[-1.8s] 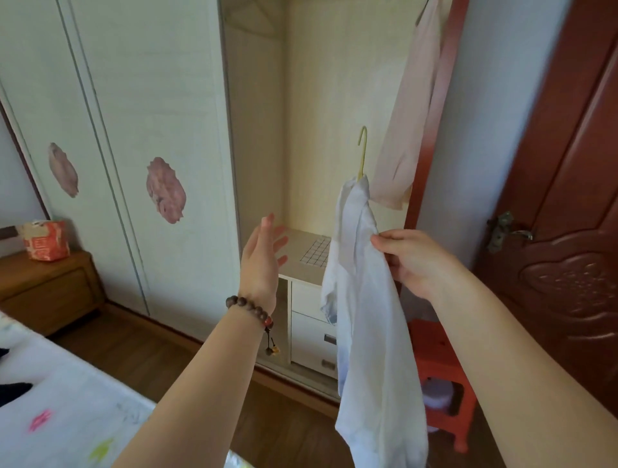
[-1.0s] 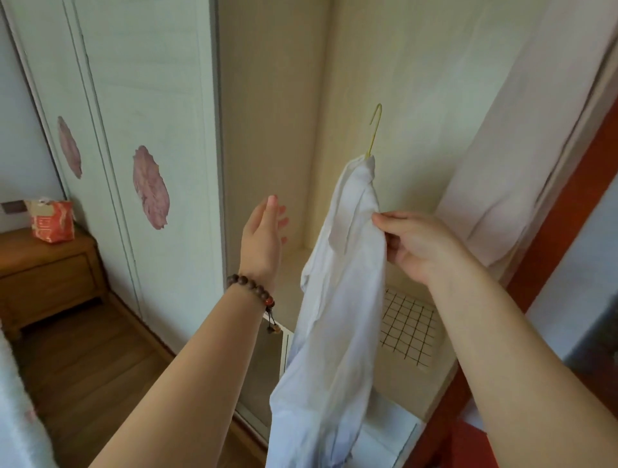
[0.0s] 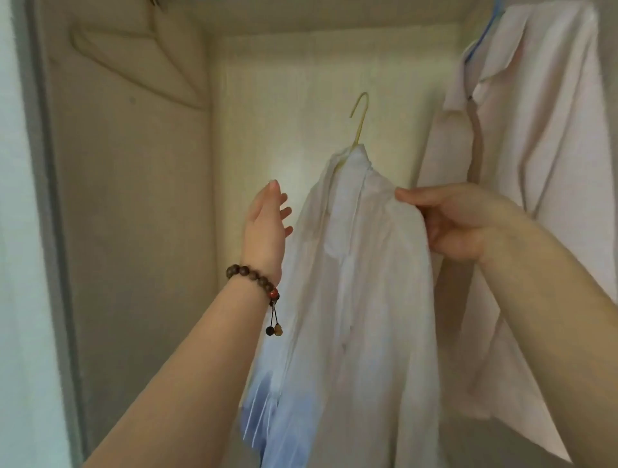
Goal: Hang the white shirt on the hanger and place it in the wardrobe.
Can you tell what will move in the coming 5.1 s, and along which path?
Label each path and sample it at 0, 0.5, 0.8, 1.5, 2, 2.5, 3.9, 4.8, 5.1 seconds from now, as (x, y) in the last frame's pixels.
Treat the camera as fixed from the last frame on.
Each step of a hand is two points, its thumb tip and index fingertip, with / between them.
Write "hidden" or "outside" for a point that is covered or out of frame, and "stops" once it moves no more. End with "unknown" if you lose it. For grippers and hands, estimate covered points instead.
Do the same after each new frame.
white shirt on yellow hanger: (352, 318) (409, 239) (436, 193) (463, 155) (471, 159) (486, 152) (495, 187) stops
left hand: (273, 184)/(277, 183) (319, 108)/(325, 110) (339, 70)/(344, 72) (373, 50)/(376, 50) (374, 66)/(378, 65) (373, 58)/(377, 57) (414, 41)/(415, 40) (380, 273)/(382, 256) (378, 384)/(386, 363)
right hand: (390, 196)/(381, 196) (419, 116)/(409, 120) (439, 60)/(430, 62) (465, 32)/(458, 37) (472, 3)/(479, 31) (484, 25)/(494, 15) outside (431, 299)/(423, 283) (443, 437)/(441, 420)

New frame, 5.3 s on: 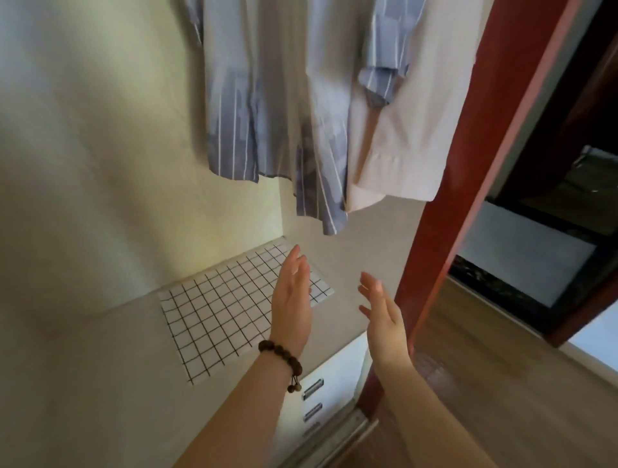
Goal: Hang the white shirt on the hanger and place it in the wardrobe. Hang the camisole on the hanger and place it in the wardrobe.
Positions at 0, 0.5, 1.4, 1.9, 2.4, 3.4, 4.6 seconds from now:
left hand: (306, 259)/(301, 241) (485, 333)/(478, 320) outside unknown
right hand: (374, 280)/(359, 270) (564, 381)/(537, 367) outside unknown

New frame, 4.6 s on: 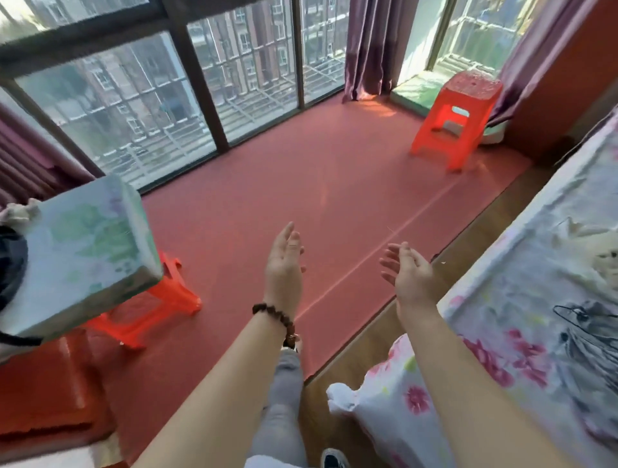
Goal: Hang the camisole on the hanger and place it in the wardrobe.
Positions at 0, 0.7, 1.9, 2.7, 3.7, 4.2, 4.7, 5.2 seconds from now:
dark wire hanger: (589, 318) (589, 318) (589, 318) (589, 318) outside outside outside outside
left hand: (294, 232)/(296, 221) (427, 131)/(433, 129) outside outside outside outside outside outside
right hand: (404, 244)/(387, 248) (504, 195)/(488, 188) outside outside outside outside outside outside

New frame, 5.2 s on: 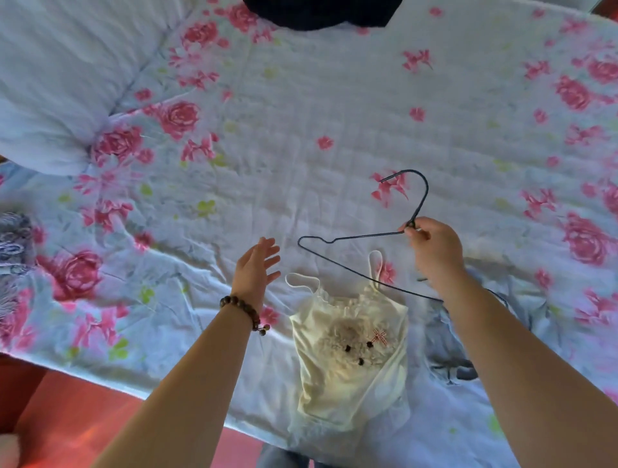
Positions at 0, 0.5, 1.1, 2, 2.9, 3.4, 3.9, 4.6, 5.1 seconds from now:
cream camisole: (350, 357) (353, 353) (350, 346) (283, 317) (319, 413) (286, 322) (203, 340) hidden (201, 219)
dark wire hanger: (401, 253) (377, 248) (391, 244) (548, 200) (528, 118) (483, 70) outside hidden outside
left hand: (264, 241)/(275, 243) (294, 276)/(288, 277) (300, 255)/(299, 254) (288, 187)/(306, 176) (301, 113)/(314, 97) (427, 33)/(442, 12) outside unknown
right hand: (408, 226)/(401, 227) (382, 230)/(378, 230) (398, 226)/(391, 226) (574, 153)/(572, 158) (565, 21)/(546, 58) outside (440, 26)/(430, 0) (318, 199)/(292, 181) (299, 190)/(304, 187)

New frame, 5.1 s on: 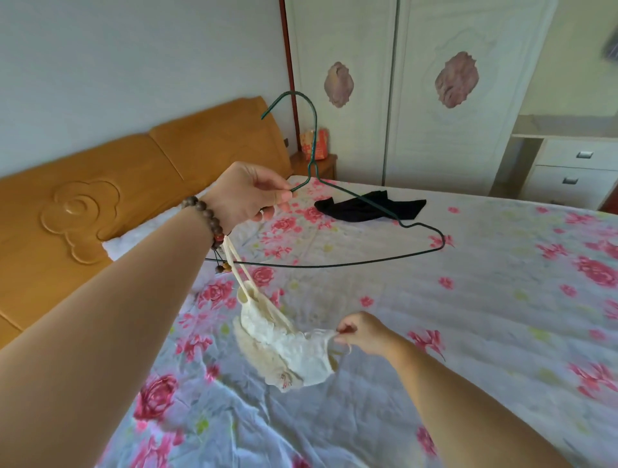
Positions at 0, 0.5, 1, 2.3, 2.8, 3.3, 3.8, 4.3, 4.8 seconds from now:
cream camisole: (282, 349) (303, 363) (342, 345) (335, 353) (384, 353) (374, 347) (412, 393) outside hidden
dark wire hanger: (317, 214) (306, 237) (314, 237) (358, 234) (395, 228) (406, 235) (434, 267) outside hidden
left hand: (289, 196)/(291, 198) (281, 219)/(285, 224) (288, 221)/(292, 223) (330, 215)/(335, 218) (364, 191)/(369, 188) (418, 245)/(421, 249) (450, 284)/(450, 274) outside unknown
right hand: (335, 340)/(338, 337) (393, 299)/(391, 300) (458, 265)/(450, 259) (405, 220)/(395, 203) (392, 185)/(390, 190) (401, 186)/(395, 183) (465, 273)/(464, 283) outside unknown

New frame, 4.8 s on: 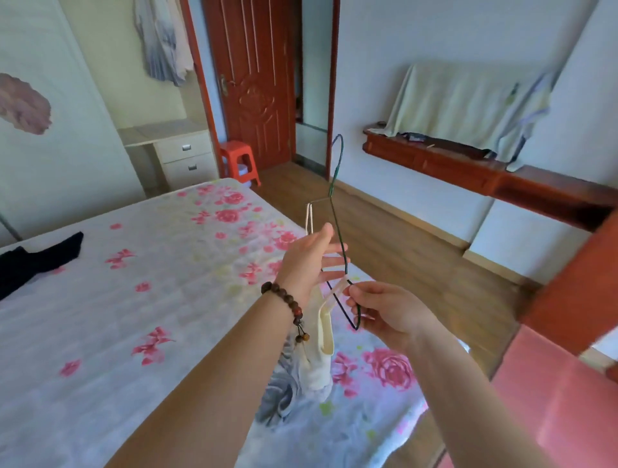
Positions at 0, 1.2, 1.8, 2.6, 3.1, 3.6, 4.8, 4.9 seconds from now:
cream camisole: (314, 347) outside (546, 231) (461, 170) (384, 149) (343, 136) (247, 112) (243, 111)
dark wire hanger: (334, 241) outside (550, 193) (448, 146) (378, 127) (334, 118) (240, 95) (235, 96)
left hand: (330, 226)/(337, 234) (566, 248)/(558, 246) (501, 205)/(500, 206) (432, 163)/(424, 167) (364, 138)/(360, 143) (321, 131)/(316, 135) (228, 109)/(226, 113) (224, 109)/(221, 113)
right hand: (347, 291)/(343, 295) outside (565, 222)/(570, 224) (460, 162)/(462, 163) (389, 140)/(388, 142) (343, 129)/(342, 129) (250, 106)/(248, 106) (245, 105)/(243, 106)

